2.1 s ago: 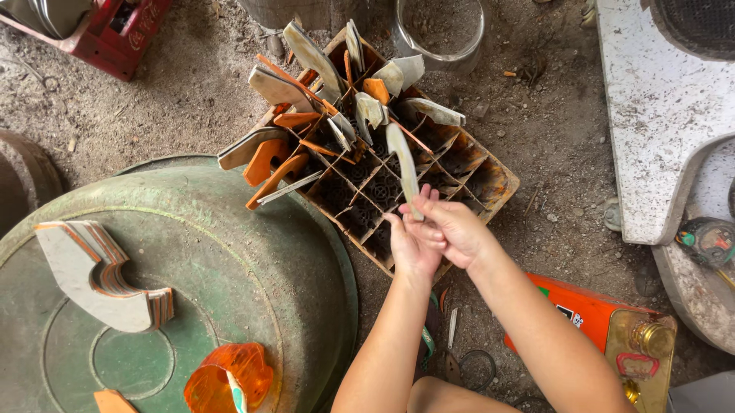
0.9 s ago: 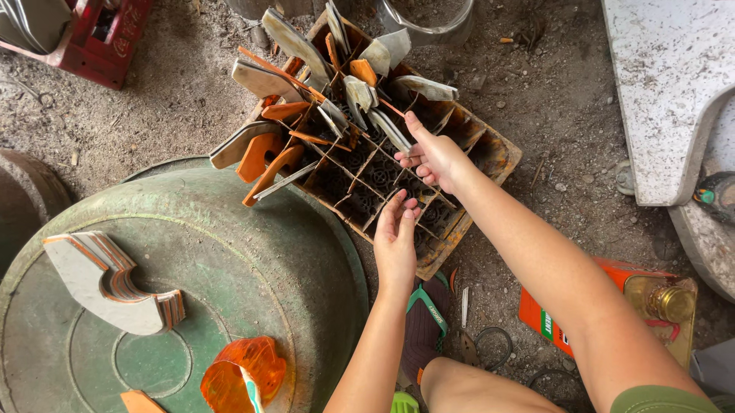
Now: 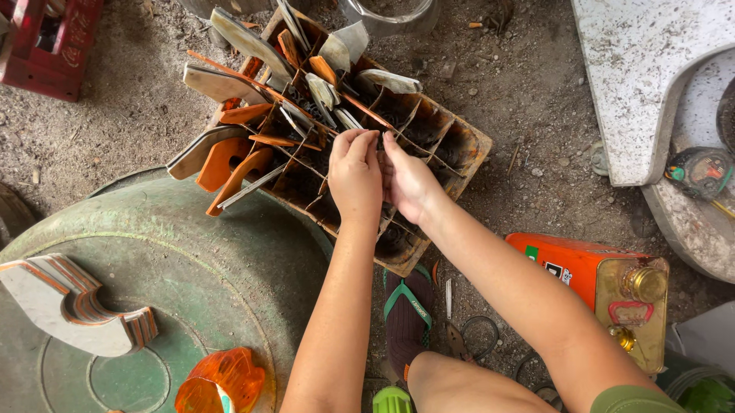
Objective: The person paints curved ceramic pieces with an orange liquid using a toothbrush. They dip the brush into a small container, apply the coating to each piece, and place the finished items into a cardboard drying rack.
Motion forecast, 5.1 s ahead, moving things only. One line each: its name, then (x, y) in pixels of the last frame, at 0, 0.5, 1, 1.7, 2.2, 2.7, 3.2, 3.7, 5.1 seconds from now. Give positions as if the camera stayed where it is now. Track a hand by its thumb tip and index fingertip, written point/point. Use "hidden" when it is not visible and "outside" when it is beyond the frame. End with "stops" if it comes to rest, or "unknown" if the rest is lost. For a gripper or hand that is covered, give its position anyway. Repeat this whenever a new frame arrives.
grey curved piece: (349, 122) (360, 121) (365, 129) (360, 123) (363, 119) (367, 115) (368, 113) (379, 114) (379, 110)
left hand: (372, 141)/(374, 134) (370, 142)/(376, 127) (364, 127)/(360, 119) (343, 119)/(342, 108) (350, 123)/(353, 117) (368, 135)/(373, 132) (377, 143)/(379, 142) (379, 132)/(379, 119) (366, 102)/(364, 92)
right hand: (391, 135)/(367, 154) (402, 156)/(379, 164) (411, 155)/(387, 162) (406, 159)/(385, 166) (391, 160)/(387, 156) stops

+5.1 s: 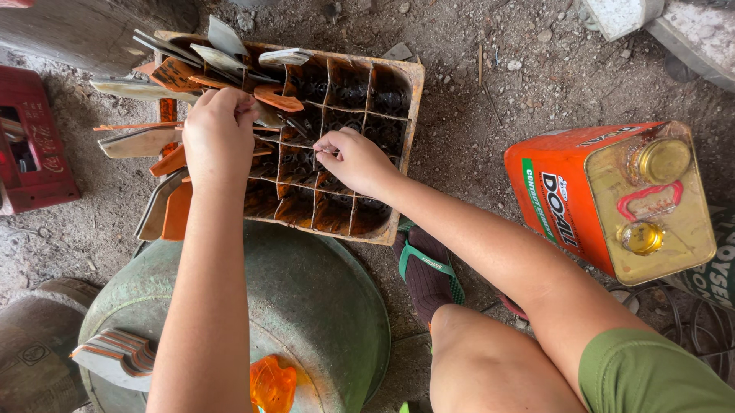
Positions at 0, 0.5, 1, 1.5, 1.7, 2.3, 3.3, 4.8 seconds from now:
green and white toothbrush: hidden hidden hidden hidden hidden outside (309, 378) outside
left hand: (253, 112)/(244, 104) (251, 118)/(232, 93) (250, 117)/(238, 86) (221, 87)/(218, 79) (195, 91)/(195, 78) outside outside outside
right hand: (318, 158)/(319, 152) (317, 159)/(319, 152) (320, 160)/(321, 153) (320, 158)/(320, 152) (319, 148)/(319, 141) (494, 69)/(487, 73) (328, 386)/(333, 377) outside

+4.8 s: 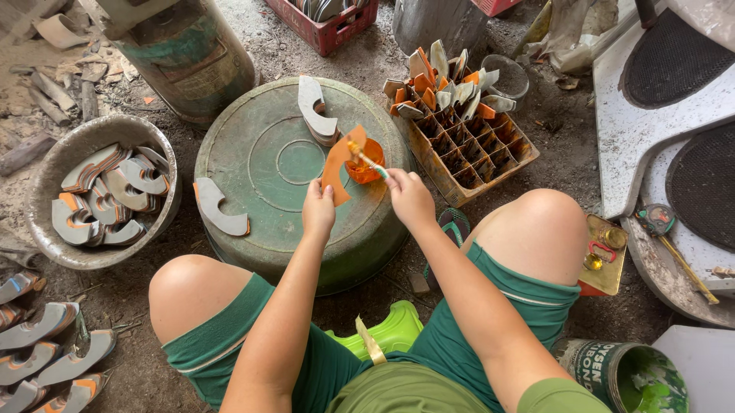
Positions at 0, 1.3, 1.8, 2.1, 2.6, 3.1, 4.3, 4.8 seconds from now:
orange curved piece: (334, 164) (331, 148) (332, 144) (326, 142) (319, 135) (331, 146) stops
green and white toothbrush: (376, 168) (389, 146) (391, 153) (387, 147) (380, 154) (353, 162) (367, 153) (374, 146)
left hand: (328, 186)/(326, 181) (320, 175)/(322, 169) (322, 173)/(321, 167) (319, 172)/(318, 168) (312, 168)/(314, 160) (323, 170)/(320, 165) stops
right hand: (391, 179)/(390, 174) (394, 160)/(392, 154) (404, 162)/(399, 161) (399, 159)/(388, 163) (393, 165)/(395, 165) (377, 172)/(378, 167) (389, 162)/(390, 159) (386, 164)/(385, 158)

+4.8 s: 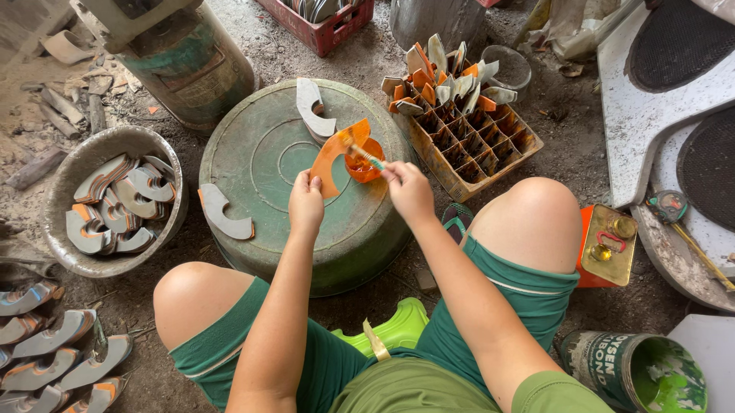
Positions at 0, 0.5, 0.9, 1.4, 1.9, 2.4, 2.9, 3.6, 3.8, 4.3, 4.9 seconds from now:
orange curved piece: (330, 153) (324, 151) (326, 151) (319, 150) (308, 146) (325, 167) (327, 166) (341, 162) (341, 163) (338, 159) (335, 159)
green and white toothbrush: (370, 158) (359, 167) (372, 160) (388, 142) (367, 157) (386, 142) (376, 162) (365, 173) (378, 149) (376, 141) (378, 137)
left hand: (315, 177)/(316, 172) (310, 179)/(310, 174) (312, 180)/(316, 174) (311, 179)/(311, 172) (296, 166)/(290, 163) (319, 203)/(312, 178) (318, 203)/(315, 178) (319, 197)/(325, 173) (319, 195)/(326, 171) (320, 193)/(324, 167) (317, 191)/(319, 167)
right hand: (380, 177)/(380, 171) (380, 176)/(382, 173) (384, 174)/(384, 171) (403, 156)/(403, 154) (386, 159)/(387, 155) (396, 147)/(407, 145) (394, 173)/(397, 169) (390, 172)/(393, 171) (390, 164)/(392, 162) (388, 159)/(390, 158) (392, 155)/(394, 152)

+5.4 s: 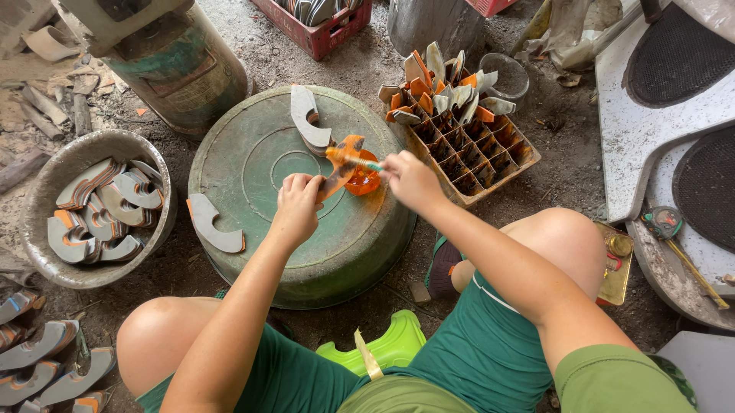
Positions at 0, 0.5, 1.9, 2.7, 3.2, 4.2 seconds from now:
orange curved piece: (341, 170) (331, 164) (332, 160) (329, 159) (335, 147) (325, 167)
green and white toothbrush: (364, 163) (377, 147) (362, 160) (377, 145) (362, 134) (367, 126)
left hand: (318, 204)/(322, 179) (315, 202)/(314, 176) (316, 201)/(311, 165) (327, 196)/(299, 161) (351, 190)/(293, 151) (303, 197)/(293, 168)
right hand: (385, 174)/(387, 172) (389, 165)/(392, 162) (378, 174)/(382, 171) (385, 160)/(394, 155) (346, 166)/(349, 170) (377, 147)/(387, 153)

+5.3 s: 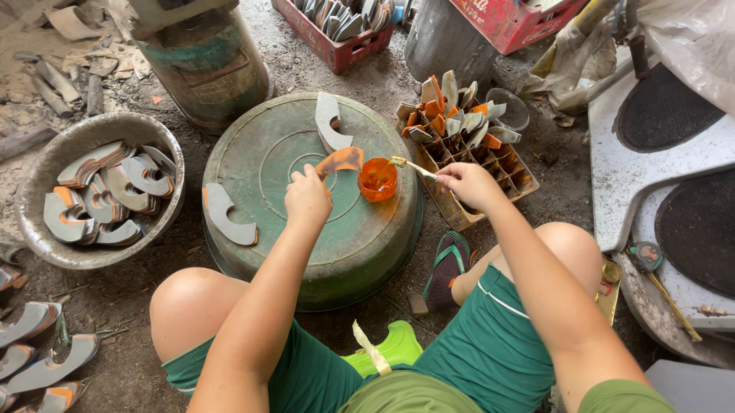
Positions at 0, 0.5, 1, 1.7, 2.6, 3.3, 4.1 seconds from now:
orange curved piece: (338, 159) (350, 156) (365, 156) (364, 152) (361, 153) (355, 154) (355, 147)
green and white toothbrush: (421, 171) (406, 193) (373, 193) (379, 183) (399, 175) (371, 189) (406, 173)
left hand: (328, 199)/(307, 175) (342, 195)/(324, 175) (353, 189)/(336, 172) (352, 189)/(335, 170) (351, 192)/(335, 172) (346, 195)/(328, 176) (349, 194)/(329, 170)
right hand: (438, 179)/(435, 179) (411, 208)/(414, 198) (386, 205)/(389, 200) (390, 198)/(393, 194) (402, 190)/(406, 187) (383, 209)/(383, 199) (410, 192)/(412, 186)

